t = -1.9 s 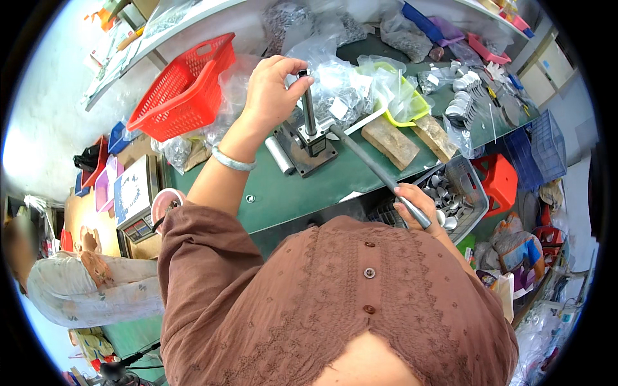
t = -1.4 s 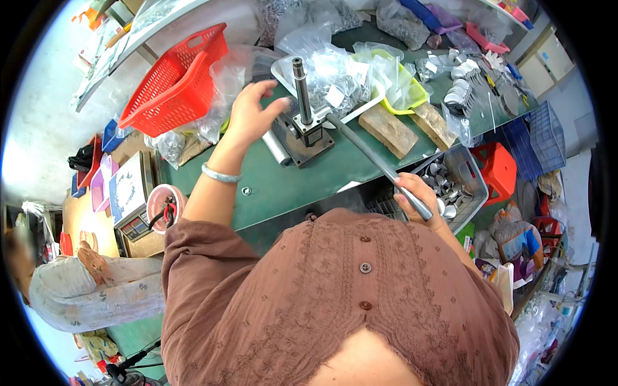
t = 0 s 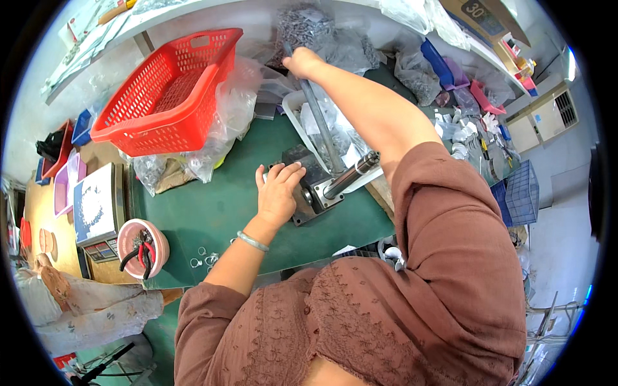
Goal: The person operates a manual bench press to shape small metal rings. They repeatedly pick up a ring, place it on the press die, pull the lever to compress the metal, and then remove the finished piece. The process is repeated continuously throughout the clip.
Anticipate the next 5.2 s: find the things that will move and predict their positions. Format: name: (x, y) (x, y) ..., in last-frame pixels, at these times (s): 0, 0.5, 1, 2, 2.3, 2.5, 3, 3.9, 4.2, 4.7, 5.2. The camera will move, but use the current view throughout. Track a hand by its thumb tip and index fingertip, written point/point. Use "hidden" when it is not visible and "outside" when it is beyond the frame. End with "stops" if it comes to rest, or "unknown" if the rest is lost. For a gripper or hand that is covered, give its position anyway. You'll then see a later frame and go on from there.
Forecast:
long gray metal press lever: (315, 109) (401, 234) (414, 202) (323, 98) (337, 90) (401, 164) (391, 245) (392, 247) (390, 245) (391, 240) (392, 226)
small silver metal ring: (362, 167) (362, 167) (362, 167) (362, 167) (362, 167) (362, 167) (362, 167) (399, 149) (390, 219) (233, 259) (231, 266)
left hand: (286, 188)/(303, 171) (278, 182)/(295, 166) (279, 180)/(295, 165) (286, 182)/(299, 166) (285, 182)/(299, 166) (283, 182)/(297, 166) (316, 169)/(303, 133) (383, 143)/(391, 131) (373, 193)/(372, 188) (237, 259)/(229, 256) (213, 244)/(210, 239)
right hand: (282, 58)/(294, 64) (417, 266)/(421, 262) (434, 204)/(436, 200) (297, 40)/(305, 46) (308, 25)/(313, 38) (416, 114)/(416, 142) (394, 285)/(400, 272) (396, 281)/(401, 271) (395, 279)/(400, 268) (409, 279)/(409, 267) (419, 277)/(416, 264)

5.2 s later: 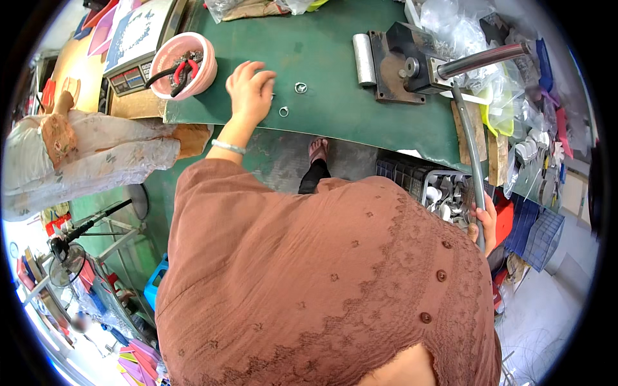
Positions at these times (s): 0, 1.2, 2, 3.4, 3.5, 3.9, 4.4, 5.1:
long gray metal press lever: (473, 154) (472, 165) (469, 167) hidden (470, 168) stops
small silver metal ring: hidden (305, 54) (533, 52) (521, 49) (517, 47) (509, 47) (514, 50) (513, 53)
left hand: (272, 84)/(271, 78) (293, 54)/(298, 56) (503, 42)/(507, 29) (490, 45)/(493, 28) (486, 42)/(488, 26) (480, 42)/(480, 28) (485, 45)/(482, 25) (485, 47)/(479, 24)
right hand: (474, 224)/(477, 208) (468, 225)/(472, 212) (457, 212)/(466, 203) unknown

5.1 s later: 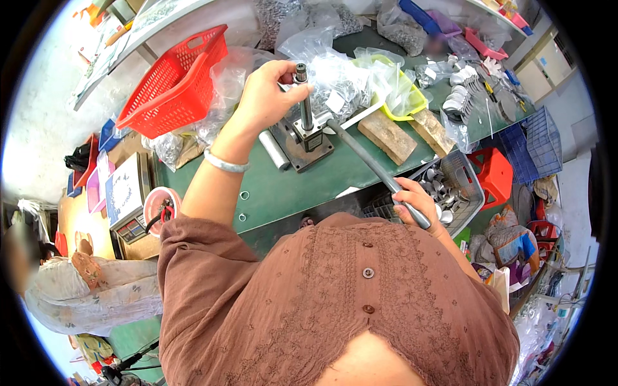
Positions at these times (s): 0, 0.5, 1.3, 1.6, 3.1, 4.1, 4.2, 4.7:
long gray metal press lever: (379, 171) (381, 152) (303, 70) (343, 73) (302, 66) (327, 57) (369, 118) (377, 142)
left hand: (304, 86)/(294, 72) (269, 129)/(287, 108) (281, 138)/(292, 121) (274, 137)/(287, 119) (284, 134)/(292, 120) (277, 137)/(289, 117) stops
right hand: (395, 208)/(396, 197) (399, 190)/(404, 170) (264, 28)/(274, 26) (341, 45)/(344, 50) (265, 27)/(274, 24) (321, 17)/(328, 28) (394, 127)/(398, 127) (404, 173)/(404, 160)

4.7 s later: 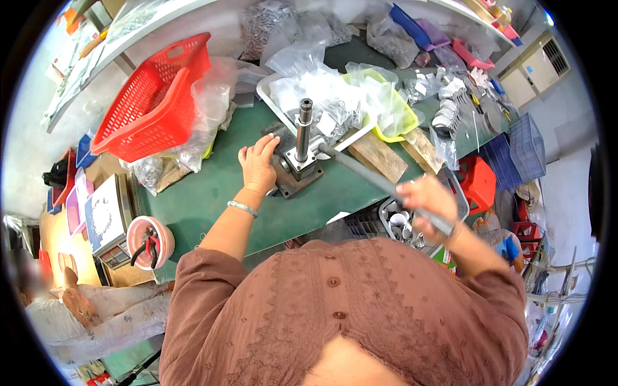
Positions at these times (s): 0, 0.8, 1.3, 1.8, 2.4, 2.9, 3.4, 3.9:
long gray metal press lever: (380, 182) (293, 67) (384, 159) (379, 201) (379, 199) (378, 195) stops
small silver metal ring: (304, 121) (304, 121) (304, 121) (304, 121) (302, 74) (234, 182) (233, 223) (233, 243)
left hand: (264, 161)/(277, 140) (267, 160)/(279, 141) (265, 158)/(278, 138) (296, 129)/(284, 101) (304, 86)/(297, 64) (243, 195)/(231, 183) (241, 240)/(234, 229) (230, 218)/(226, 217)
right hand: (407, 216)/(407, 202) (258, 25)/(270, 33) (416, 158)/(416, 169) (400, 242)/(403, 223) (399, 237)/(402, 222) (407, 234)/(407, 219) (412, 232)/(410, 216) (414, 234)/(412, 218)

